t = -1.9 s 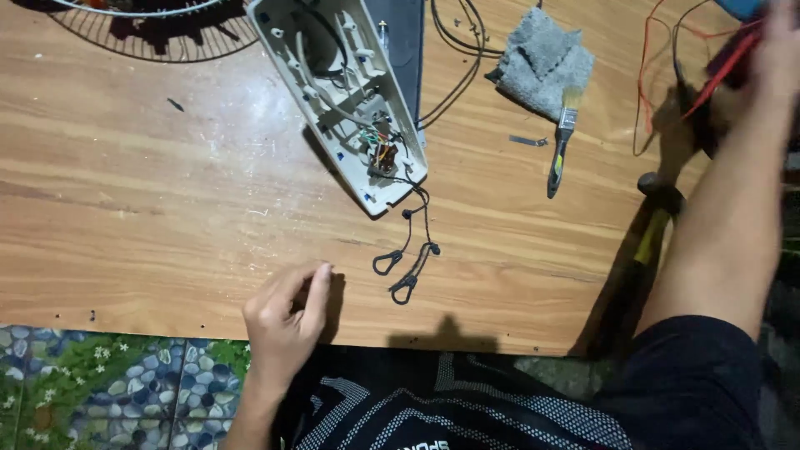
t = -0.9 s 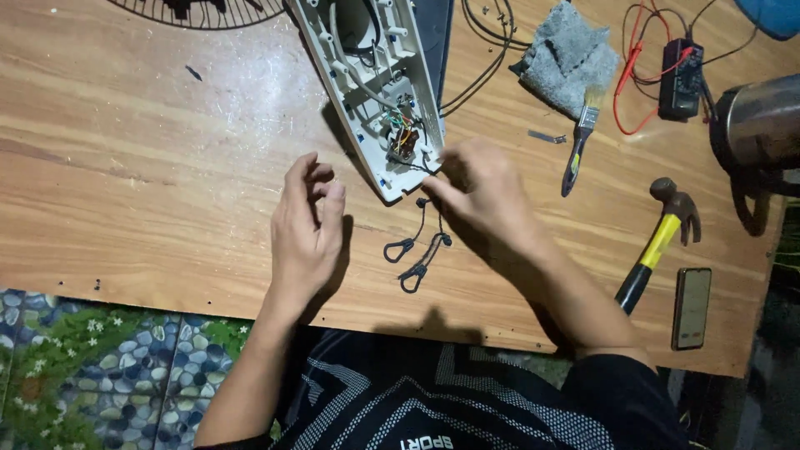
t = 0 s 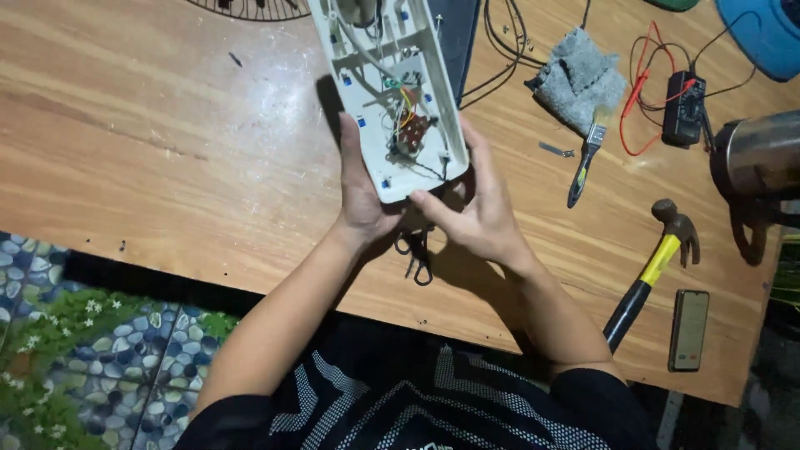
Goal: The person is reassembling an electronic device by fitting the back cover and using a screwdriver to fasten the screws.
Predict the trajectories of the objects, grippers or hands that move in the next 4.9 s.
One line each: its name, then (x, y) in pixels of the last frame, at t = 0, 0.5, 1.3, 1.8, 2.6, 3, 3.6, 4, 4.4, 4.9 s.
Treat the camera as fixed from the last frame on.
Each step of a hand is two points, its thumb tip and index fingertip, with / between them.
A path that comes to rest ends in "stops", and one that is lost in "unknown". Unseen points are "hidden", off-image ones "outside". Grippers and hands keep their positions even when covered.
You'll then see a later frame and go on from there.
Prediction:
white plastic fan housing: (390, 87) (411, 83) (405, 91) (403, 92) (386, 93) (380, 91) (381, 93) (377, 81) (362, 75) (369, 79)
clear tester screwdriver: (437, 39) (437, 39) (437, 39) (437, 39) (437, 39) (437, 39) (437, 39) (437, 39) (429, 39) (590, 55)
left hand: (334, 111)/(399, 87) (357, 97)/(413, 63) (345, 99)/(389, 54) (344, 98)/(390, 61) (316, 88)/(375, 46) (317, 93)/(383, 43) (322, 103)/(397, 56) (318, 94)/(405, 61) (304, 98)/(402, 71) (307, 93)/(404, 64)
right hand: (410, 199)/(448, 116) (459, 194)/(485, 143) (457, 196)/(465, 200) (410, 237)/(410, 223) (386, 273)/(386, 259) (416, 255)/(415, 239) (486, 184)/(513, 145) (470, 89)/(480, 63) (430, 51)/(446, 62) (599, 58)/(588, 67)

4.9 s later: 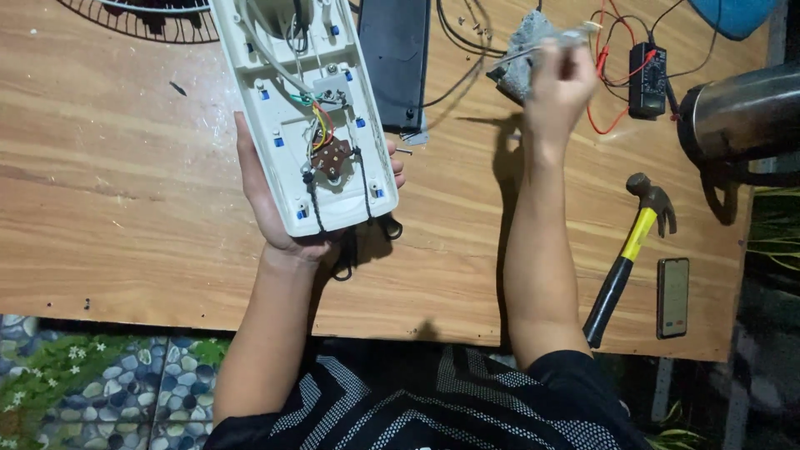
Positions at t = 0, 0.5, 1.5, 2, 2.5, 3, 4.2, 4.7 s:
black back cover: (394, 63) (394, 63) (411, 44) (419, 31) outside (302, 13) (305, 131) (280, 140)
clear tester screwdriver: (540, 48) (482, 119) (450, 128) stops
left hand: (242, 127)/(344, 83) (246, 127)/(338, 78) (249, 125)/(328, 72) (246, 127)/(326, 73) (251, 128)/(328, 72) (265, 124)/(323, 85) (304, 133)/(370, 104) (311, 136)/(371, 103)
right hand: (550, 48)/(541, 58) (477, 91)/(494, 95) (459, 44)/(455, 19) (470, 28)/(467, 16) outside (388, 62)/outside (318, 31)/(428, 5) (291, 35)/outside

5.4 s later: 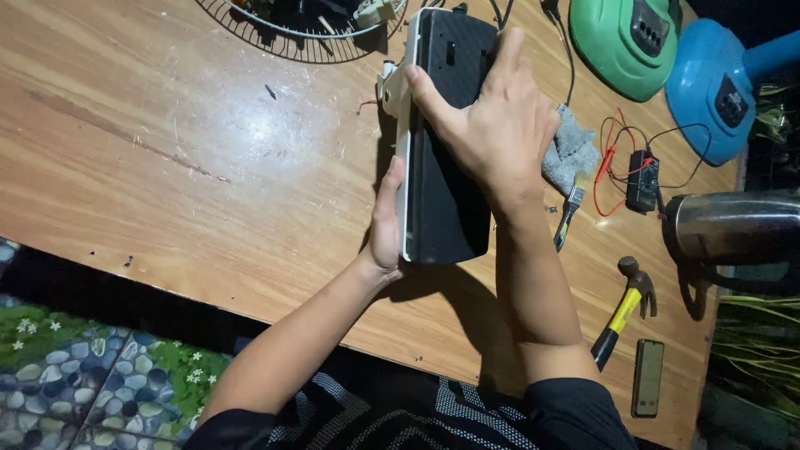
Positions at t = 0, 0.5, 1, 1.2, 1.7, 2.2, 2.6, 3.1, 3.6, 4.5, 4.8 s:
white plastic fan housing: (408, 132) (403, 133) (396, 128) (380, 126) (382, 141) (375, 141) (371, 142) (362, 134) (368, 130) (241, 147) (257, 152)
black back cover: (451, 140) (446, 137) (438, 131) (422, 130) (423, 148) (417, 149) (415, 146) (408, 138) (309, 138) (183, 163) (200, 166)
left hand: (398, 163)/(445, 149) (395, 161)/(445, 152) (388, 165)/(412, 152) (388, 165)/(385, 157) (408, 184)/(401, 176) (408, 180)/(400, 178) (370, 167)/(389, 194) (368, 161)/(378, 188) (252, 157)/(258, 112) (128, 210)/(158, 158) (157, 221)/(190, 173)
right hand: (412, 74)/(506, 47) (410, 66)/(489, 57) (410, 65)/(478, 45) (388, 71)/(462, 40) (418, 97)/(450, 84) (435, 103)/(439, 111) (440, 105)/(431, 109) (431, 108)/(423, 105) (427, 121)/(410, 86) (425, 156)/(426, 152) (449, 148)/(451, 142)

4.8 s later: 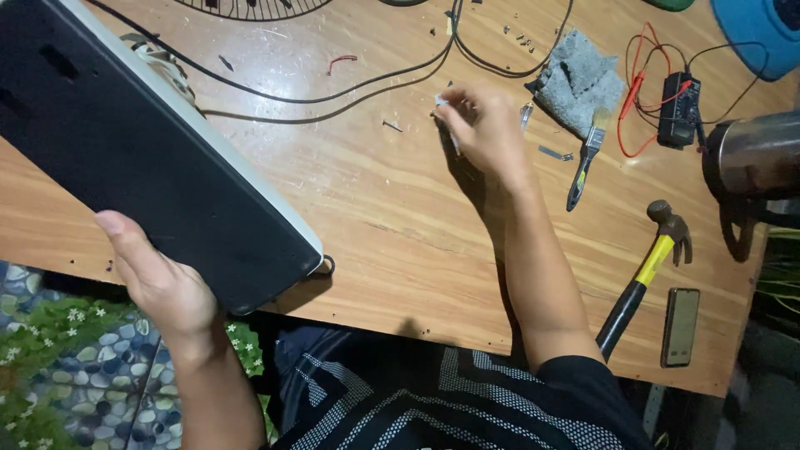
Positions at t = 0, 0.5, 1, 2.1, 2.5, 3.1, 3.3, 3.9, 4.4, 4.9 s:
white plastic fan housing: (212, 140) (199, 128) (229, 134) (224, 174) (225, 171) (234, 176) (229, 179) (233, 179) (230, 177) (226, 173)
black back cover: (150, 162) (158, 169) (179, 171) (289, 188) stops
metal keyhole mounting plate: (446, 115) (457, 124) (447, 112) (234, 134) (230, 131) (260, 124) (259, 125) (270, 122) (266, 124) (260, 120)
left hand: (102, 230)/(146, 169) (136, 241)/(147, 183) (171, 241)/(216, 225) (265, 219)/(268, 197) (250, 156)/(198, 113) (265, 148)/(213, 100) (266, 148)/(207, 97) (291, 155)/(208, 93) (270, 142)/(206, 88) (267, 142)/(208, 85)
right hand: (445, 108)/(448, 100) (474, 122)/(489, 116) (449, 130)/(463, 111) (248, 121)/(233, 107) (249, 116)/(224, 101) (278, 117)/(274, 95) (286, 119)/(278, 96) (297, 118)/(290, 93) (294, 119)/(288, 96) (288, 118)/(280, 94)

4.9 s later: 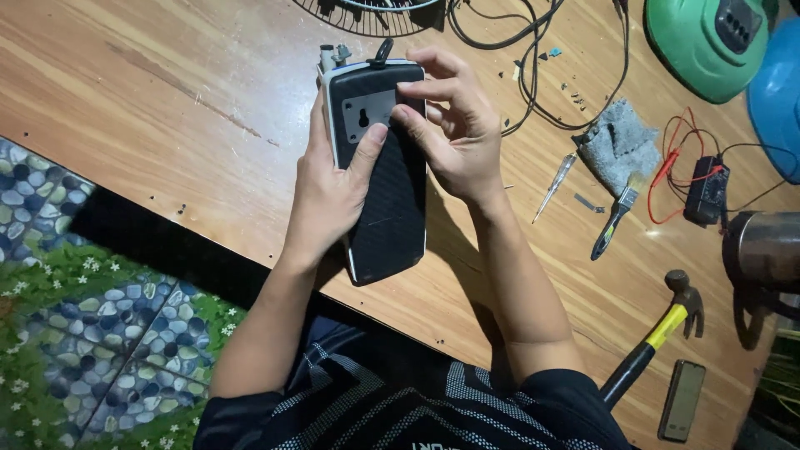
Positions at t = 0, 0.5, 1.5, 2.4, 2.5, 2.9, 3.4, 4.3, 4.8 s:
left hand: (380, 133)/(341, 76) (377, 131)/(345, 80) (378, 129)/(347, 76) (378, 131)/(355, 88) (378, 132)/(358, 91) (378, 131)/(356, 88) (382, 127)/(345, 78) (376, 132)/(361, 105) (386, 129)/(355, 85)
right hand: (398, 118)/(403, 96) (394, 118)/(400, 96) (418, 122)/(428, 72) (421, 125)/(428, 83) (442, 119)/(452, 74) (529, 108)/(540, 74) (441, 130)/(446, 88) (436, 141)/(445, 93) (515, 173)/(520, 154)

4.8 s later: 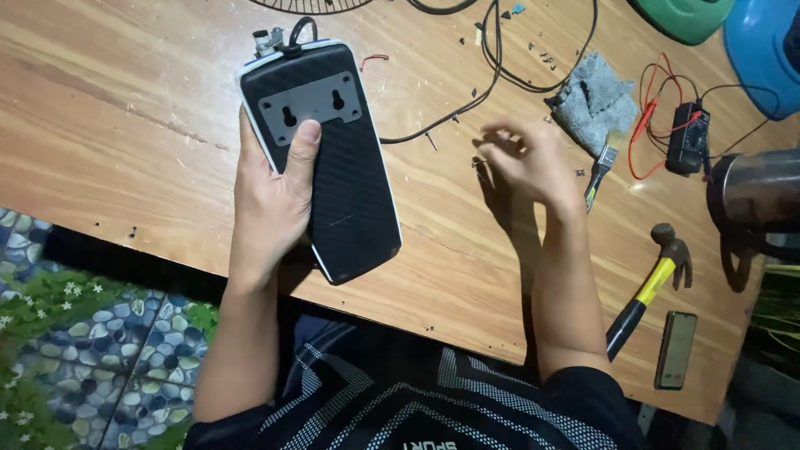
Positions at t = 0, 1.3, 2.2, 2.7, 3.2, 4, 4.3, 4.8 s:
black back cover: (328, 162) (326, 170) (320, 178) (322, 179) (326, 180) (329, 180) (324, 173) (324, 162)
metal keyhole mounting plate: (311, 108) (311, 109) (268, 112) (269, 111) (271, 106) (299, 110) (310, 112) (310, 103)
long metal screw: (479, 161) (459, 108) (238, 111) (232, 115) (233, 117) (254, 119) (260, 119) (265, 114)
left hand: (320, 124)/(283, 78) (313, 119)/(272, 74) (301, 133)/(266, 79) (303, 139)/(257, 73) (301, 156)/(256, 76) (311, 130)/(262, 70) (310, 118)/(266, 68) (314, 111)/(267, 62)
right hand: (482, 149)/(484, 129) (467, 101)/(459, 83) (272, 119)/(268, 109) (263, 120)/(259, 111) (248, 125)/(254, 98) (266, 118)/(278, 96) (455, 73)/(457, 60) (474, 181)/(475, 170)

